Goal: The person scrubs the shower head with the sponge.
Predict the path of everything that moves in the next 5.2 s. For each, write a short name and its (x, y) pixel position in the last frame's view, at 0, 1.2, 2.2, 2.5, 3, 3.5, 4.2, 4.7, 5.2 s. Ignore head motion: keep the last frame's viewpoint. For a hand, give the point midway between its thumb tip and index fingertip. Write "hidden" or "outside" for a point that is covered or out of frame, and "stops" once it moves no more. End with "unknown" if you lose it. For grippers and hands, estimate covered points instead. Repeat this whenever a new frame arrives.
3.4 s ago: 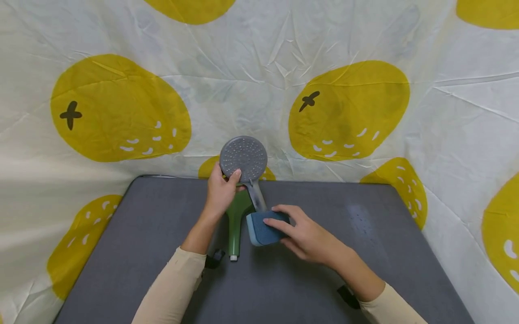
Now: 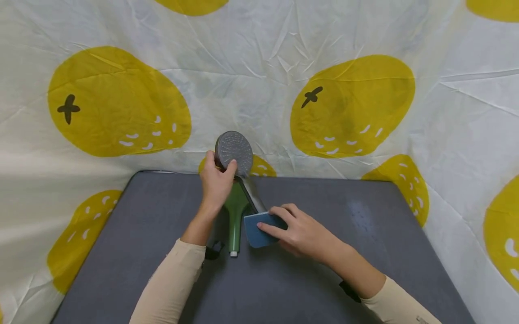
silver-gray shower head: (240, 170) (231, 164) (230, 161) (229, 162) (230, 160) (231, 154) stops
blue sponge: (262, 229) (274, 207) (274, 207) (266, 217) (279, 197) (283, 197) (300, 184) (298, 189) (302, 179)
left hand: (235, 160) (217, 155) (213, 153) (211, 153) (213, 150) (212, 146) (217, 148) (213, 150) (211, 151)
right hand: (273, 234) (284, 214) (283, 215) (277, 224) (290, 200) (294, 196) (314, 181) (306, 189) (308, 179)

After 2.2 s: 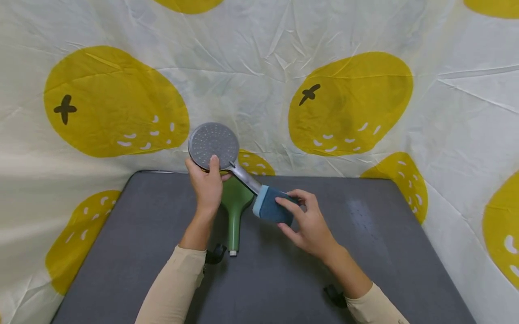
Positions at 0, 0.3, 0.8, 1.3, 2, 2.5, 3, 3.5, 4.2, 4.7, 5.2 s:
silver-gray shower head: (228, 160) (227, 160) (228, 158) (229, 153) (232, 152) (231, 153) (228, 154) (229, 159) (238, 166) (244, 175) (250, 180)
blue sponge: (272, 205) (265, 216) (278, 195) (282, 195) (299, 182) (297, 187) (300, 177) (295, 189) (303, 207) (309, 204) (281, 215)
left hand: (211, 152) (209, 152) (211, 149) (210, 145) (214, 147) (211, 148) (209, 150) (214, 153) (229, 158) (233, 164) (242, 170)
right hand: (282, 213) (275, 222) (288, 198) (292, 195) (312, 179) (304, 187) (306, 177) (302, 193) (311, 211) (318, 207) (292, 223)

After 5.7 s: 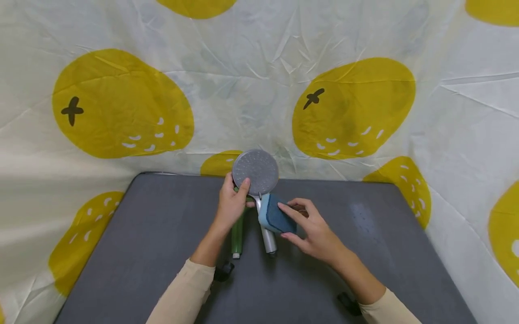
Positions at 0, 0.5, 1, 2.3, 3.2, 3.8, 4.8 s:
silver-gray shower head: (259, 188) (262, 200) (259, 192) (260, 182) (261, 193) (272, 203) (282, 209)
blue sponge: (276, 214) (298, 188) (308, 196) (316, 192) (329, 199) (338, 203) (350, 210)
left hand: (252, 176) (257, 180) (249, 179) (259, 186) (265, 196) (275, 209) (287, 214)
right hand: (286, 222) (307, 196) (315, 203) (326, 199) (340, 207) (348, 208) (359, 213)

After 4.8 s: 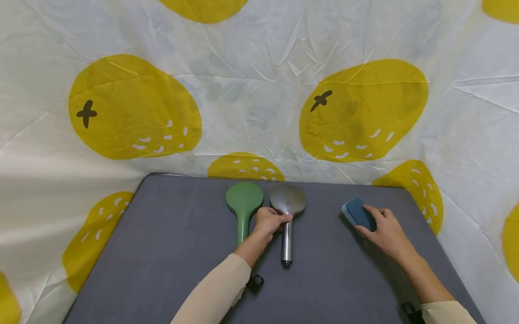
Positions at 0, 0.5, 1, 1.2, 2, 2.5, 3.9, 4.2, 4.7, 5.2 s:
green shower head: (243, 209) (243, 209) (243, 209) (243, 209) (243, 209) (245, 212) (242, 209) (247, 203) (260, 196) (271, 183)
blue sponge: (358, 214) (362, 216) (361, 216) (362, 214) (348, 209) (332, 207) (320, 205) (318, 201) (307, 192) (290, 187)
left hand: (292, 217) (293, 219) (293, 219) (292, 221) (257, 210) (247, 225) (246, 216) (251, 209) (265, 204) (278, 199)
right hand: (367, 218) (373, 219) (371, 218) (370, 217) (358, 213) (343, 212) (330, 210) (326, 205) (317, 198) (300, 197)

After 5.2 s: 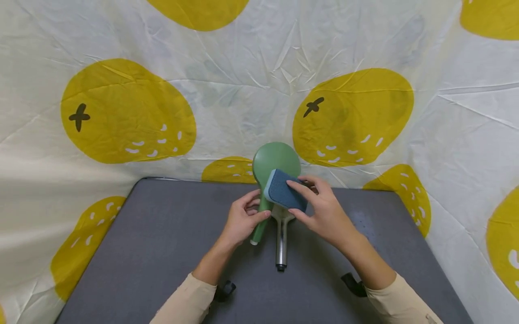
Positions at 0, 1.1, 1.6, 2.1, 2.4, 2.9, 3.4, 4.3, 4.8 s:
green shower head: (267, 178) (280, 189) (283, 188) (273, 207) (272, 210) (279, 189) (281, 188) (275, 165) (276, 185)
blue sponge: (284, 190) (288, 154) (292, 148) (279, 187) (278, 191) (288, 154) (289, 152) (279, 186) (293, 149)
left hand: (272, 201) (281, 207) (282, 209) (280, 207) (280, 209) (280, 210) (282, 210) (279, 206) (276, 206)
right hand: (294, 199) (294, 160) (300, 154) (288, 196) (287, 200) (295, 160) (296, 158) (287, 196) (301, 153)

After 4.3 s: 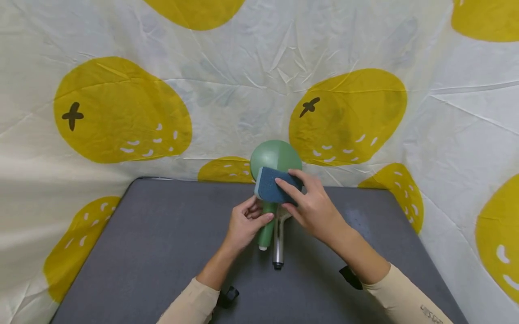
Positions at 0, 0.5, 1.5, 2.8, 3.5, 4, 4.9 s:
green shower head: (272, 164) (274, 184) (268, 170) (264, 182) (266, 166) (273, 187) (263, 190)
blue sponge: (276, 185) (290, 148) (276, 193) (287, 164) (273, 186) (293, 152) (279, 177)
right hand: (285, 195) (297, 153) (285, 202) (295, 172) (280, 196) (299, 156) (287, 186)

